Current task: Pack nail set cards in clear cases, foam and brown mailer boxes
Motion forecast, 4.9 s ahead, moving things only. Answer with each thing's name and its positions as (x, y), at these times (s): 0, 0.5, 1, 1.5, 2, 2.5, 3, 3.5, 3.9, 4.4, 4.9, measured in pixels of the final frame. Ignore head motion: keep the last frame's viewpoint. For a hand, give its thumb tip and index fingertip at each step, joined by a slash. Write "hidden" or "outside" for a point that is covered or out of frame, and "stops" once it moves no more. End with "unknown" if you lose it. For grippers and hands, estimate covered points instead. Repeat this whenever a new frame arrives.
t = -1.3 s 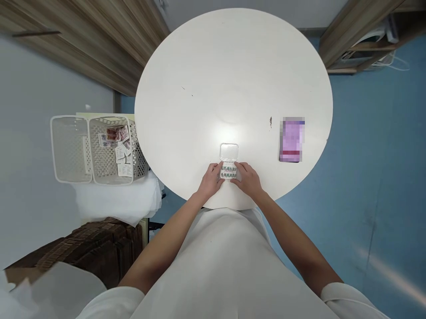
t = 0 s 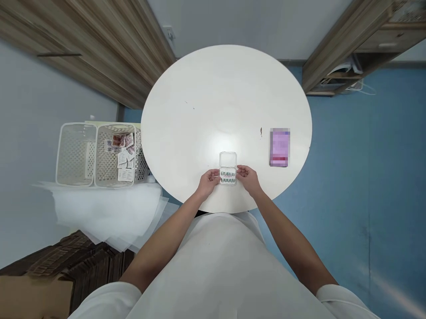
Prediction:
white card of teal press-on nails: (228, 177) (211, 189) (190, 199) (194, 203) (202, 203) (213, 202) (189, 195) (160, 169) (156, 158) stops
clear plastic hinged case: (228, 173) (212, 184) (189, 198) (193, 202) (202, 202) (213, 201) (188, 194) (160, 169) (156, 158) stops
left hand: (221, 178)/(219, 172) (200, 189)/(203, 180) (178, 197)/(185, 186) (182, 202)/(189, 190) (186, 204)/(195, 194) (205, 212)/(203, 217) (181, 207)/(181, 189) (157, 178)/(155, 165) (153, 166)/(152, 156) (157, 169)/(151, 157) (161, 180)/(151, 171)
right hand: (237, 175)/(237, 168) (222, 180)/(221, 171) (199, 199)/(199, 189) (204, 211)/(209, 196) (211, 212)/(216, 199) (221, 212)/(226, 197) (195, 200)/(202, 190) (161, 177)/(173, 165) (157, 165)/(167, 155) (159, 170)/(170, 152) (160, 186)/(176, 164)

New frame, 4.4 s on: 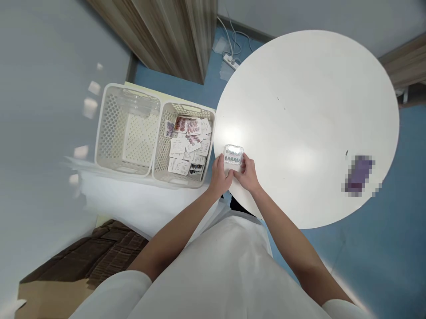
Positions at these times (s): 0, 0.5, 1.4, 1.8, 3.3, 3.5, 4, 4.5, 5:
white foam wrapping sheet: hidden hidden (158, 214) (141, 220) (261, 188) (285, 184) (296, 174) (297, 172) (292, 172)
left hand: (231, 170)/(224, 154) (237, 184)/(220, 169) (207, 218)/(199, 208) (185, 211)/(177, 202) unknown
right hand: (233, 171)/(243, 152) (243, 193)/(250, 168) (247, 203)/(247, 182) (193, 216)/(187, 204) (307, 203)/(302, 187) (319, 206)/(315, 191) (309, 207)/(304, 197) (304, 202)/(304, 191) (298, 199)/(298, 190)

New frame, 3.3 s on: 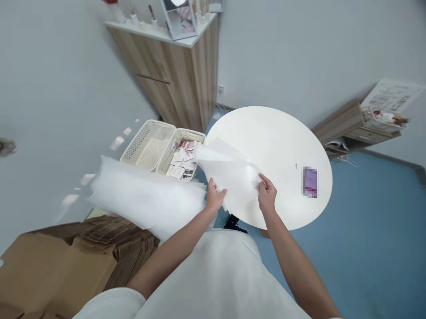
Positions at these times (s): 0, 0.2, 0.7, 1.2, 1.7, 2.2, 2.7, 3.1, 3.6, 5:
white card of teal press-on nails: (216, 162) (216, 162) (216, 162) (216, 162) (216, 162) (216, 162) (215, 162) (219, 164) (254, 183) (258, 195)
clear plastic hinged case: (216, 162) (216, 162) (216, 162) (216, 162) (216, 162) (216, 162) (216, 162) (219, 164) (255, 181) (258, 194)
white foam wrapping sheet: (231, 175) (251, 178) (263, 179) (264, 178) (260, 178) stops
right hand: (262, 183)/(260, 176) (277, 194)/(276, 187) (279, 208)/(276, 202) (274, 204)/(274, 195) (271, 203)/(270, 196) (263, 192)/(264, 188) (223, 172)/(222, 165) (227, 175)/(226, 166) (266, 195)/(261, 185) (262, 202)/(259, 194)

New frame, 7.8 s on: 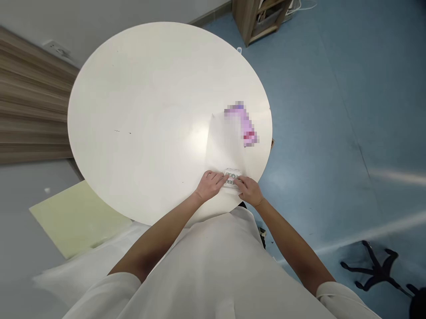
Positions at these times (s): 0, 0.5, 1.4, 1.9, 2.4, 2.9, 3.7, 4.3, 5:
white card of teal press-on nails: (231, 178) (217, 189) (204, 193) hidden hidden hidden hidden hidden hidden
clear plastic hinged case: (231, 177) (218, 188) (204, 193) hidden hidden hidden hidden hidden hidden
white foam wrapping sheet: (225, 151) (211, 164) (196, 172) (188, 172) (188, 170) (189, 172) (187, 195) (186, 189) (192, 186)
left hand: (216, 184)/(228, 177) (202, 195)/(214, 188) (191, 202)/(200, 192) (186, 182)/(185, 190) (198, 193)/(197, 181) (199, 194)/(197, 180) (189, 213)/(192, 201) (177, 196)/(176, 198) (197, 201)/(196, 189)
right hand: (243, 188)/(233, 183) (232, 200)/(222, 192) (217, 199)/(213, 196) (206, 175)/(207, 178) (206, 169)/(206, 166) (206, 190)/(196, 181) (204, 206)/(198, 197) (195, 185)/(196, 179) (208, 186)/(213, 171)

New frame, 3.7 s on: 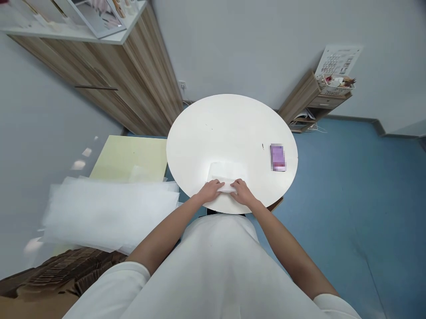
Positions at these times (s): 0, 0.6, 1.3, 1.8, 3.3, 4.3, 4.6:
left hand: (220, 192)/(225, 186) (216, 178)/(212, 180) (229, 188)/(232, 180) (225, 192)/(230, 180) (226, 198)/(230, 185) (213, 183)/(211, 185) (225, 183)/(225, 184)
right hand: (232, 194)/(230, 186) (232, 177)/(233, 174) (241, 182)/(248, 175) (239, 182)/(242, 179) (235, 183)/(238, 181) (229, 183)/(231, 180) (228, 183)/(231, 179)

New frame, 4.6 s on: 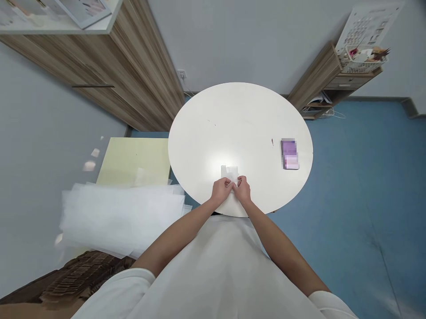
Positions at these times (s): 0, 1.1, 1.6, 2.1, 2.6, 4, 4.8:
white foam wrapping sheet: (230, 175) (229, 177) (230, 191) (228, 180) (230, 181) (185, 164) (185, 164)
left hand: (232, 185)/(231, 185) (229, 192)/(232, 181) (227, 200)/(230, 192) (225, 185)/(221, 178) (225, 184)/(221, 181) (181, 171)/(179, 167) (178, 168)/(175, 166)
right hand: (235, 184)/(237, 180) (233, 195)/(229, 181) (235, 201)/(231, 192) (234, 178)/(233, 174) (235, 186)/(237, 182) (189, 168)/(193, 167) (191, 165)/(194, 168)

